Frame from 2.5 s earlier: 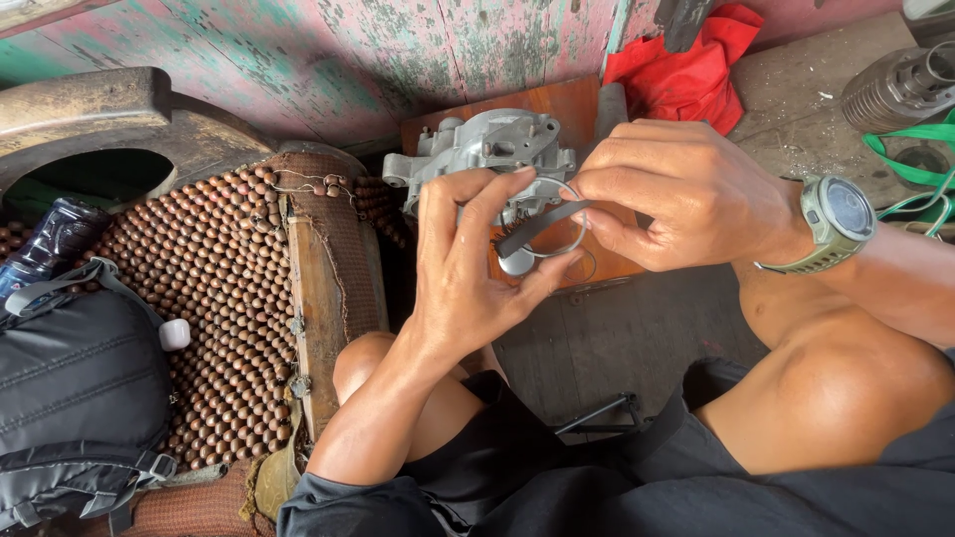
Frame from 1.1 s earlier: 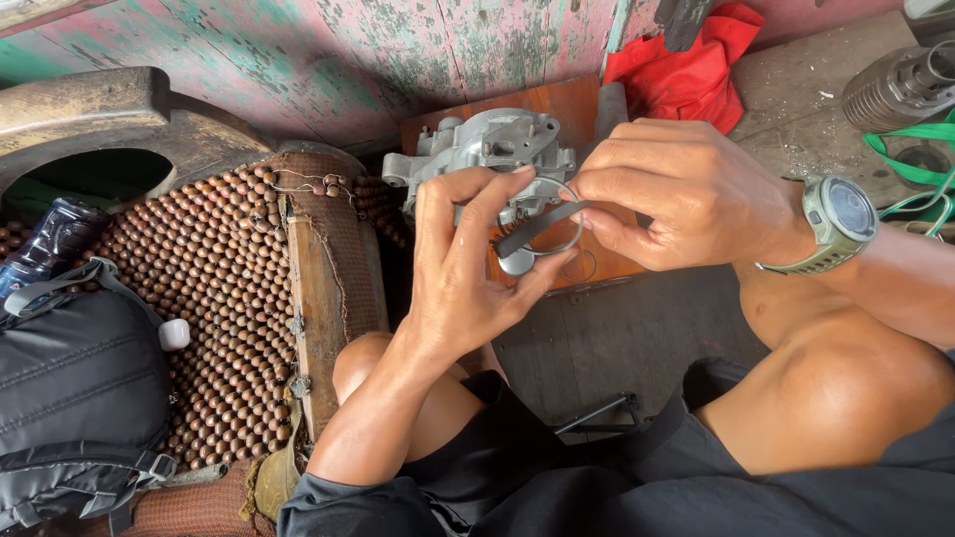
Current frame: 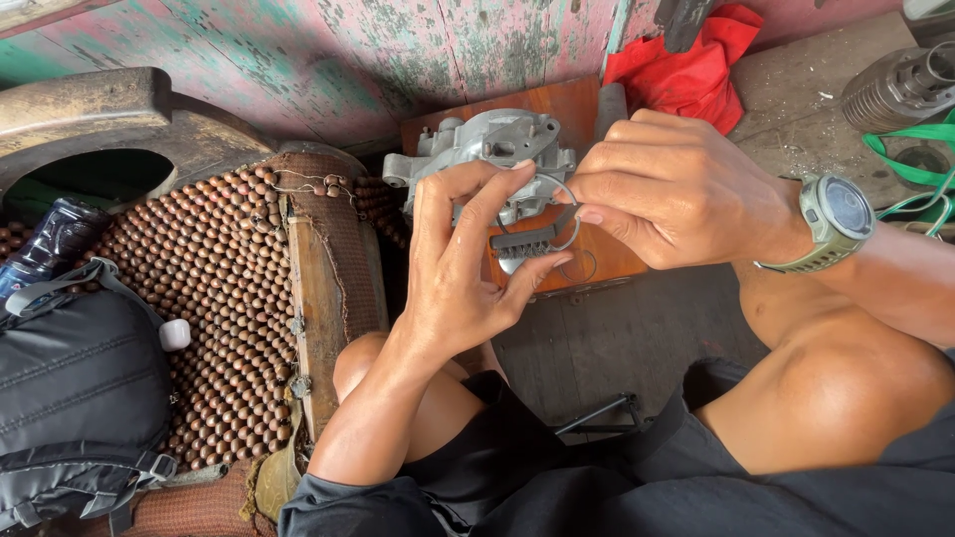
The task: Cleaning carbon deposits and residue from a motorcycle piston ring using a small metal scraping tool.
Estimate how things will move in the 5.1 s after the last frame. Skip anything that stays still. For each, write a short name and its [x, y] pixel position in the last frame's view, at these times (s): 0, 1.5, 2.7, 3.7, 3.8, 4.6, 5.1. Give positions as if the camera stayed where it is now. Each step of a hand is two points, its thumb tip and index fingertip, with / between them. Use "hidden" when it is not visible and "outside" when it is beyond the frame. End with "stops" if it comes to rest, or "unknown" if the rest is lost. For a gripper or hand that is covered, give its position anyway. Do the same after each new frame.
flat dark metal scraping tool: [546, 233] [541, 214] [542, 213] [545, 222] [542, 215] [539, 205] [536, 203]
right hand: [579, 209]/[572, 193] [561, 206]/[572, 192] [563, 204]/[585, 190] [579, 207]/[559, 198] [572, 197]/[574, 191] [576, 185]/[573, 184] [577, 185]/[570, 183]

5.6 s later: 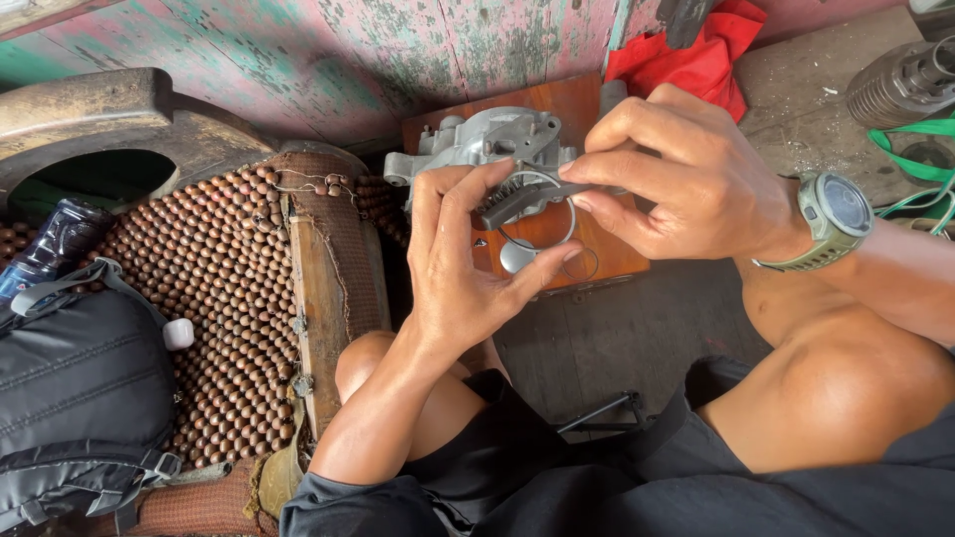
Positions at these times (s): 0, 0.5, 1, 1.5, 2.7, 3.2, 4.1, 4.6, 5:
metal piston ring: [534, 210] [529, 208] [526, 206] [517, 204] [497, 205] [510, 211] [518, 202] [521, 189] [523, 180]
flat dark metal scraping tool: [537, 194] [535, 190] [533, 188] [542, 182] [543, 181] [541, 188] [544, 179] [545, 174] [543, 168]
left hand: [578, 248]/[504, 164] [574, 243]/[502, 167] [571, 237]/[490, 156] [566, 235]/[490, 161] [546, 231]/[454, 179] [561, 238]/[468, 187] [557, 247]/[477, 179] [479, 204]/[479, 169] [491, 208]/[485, 176]
right hand: [573, 184]/[568, 171] [572, 184]/[564, 169] [566, 193]/[559, 174] [572, 196]/[566, 165] [568, 193]/[567, 164] [556, 203]/[580, 189] [565, 209]/[578, 180] [569, 201]/[579, 174] [574, 195]/[580, 169]

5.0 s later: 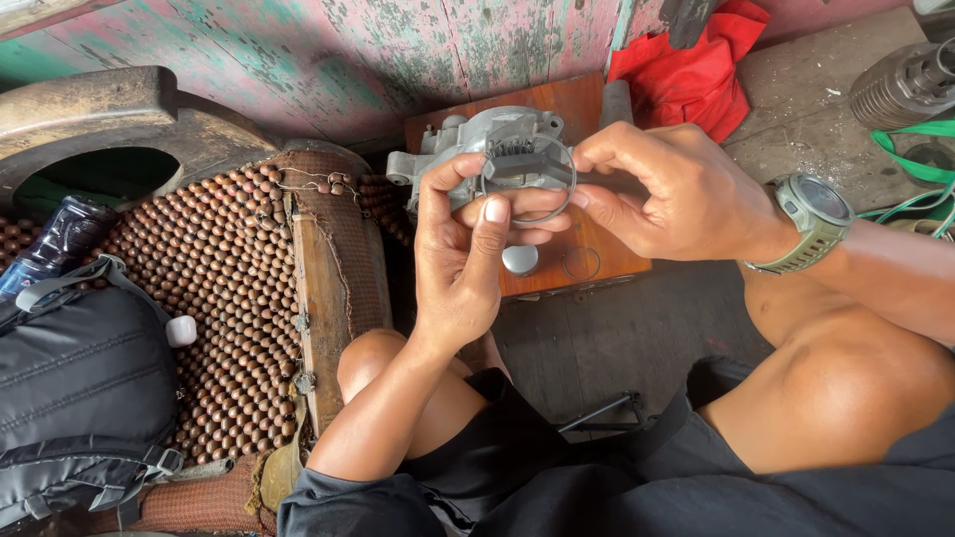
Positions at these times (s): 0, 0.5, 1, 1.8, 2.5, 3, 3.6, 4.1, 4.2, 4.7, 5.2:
left hand: [496, 207]/[489, 175] [507, 209]/[488, 135] [507, 209]/[489, 145] [512, 210]/[493, 141] [508, 208]/[493, 139] [512, 215]/[492, 137] [514, 217]/[491, 144] [526, 225]/[488, 132] [529, 227]/[489, 134] [542, 230]/[486, 140] [545, 229]/[486, 143]

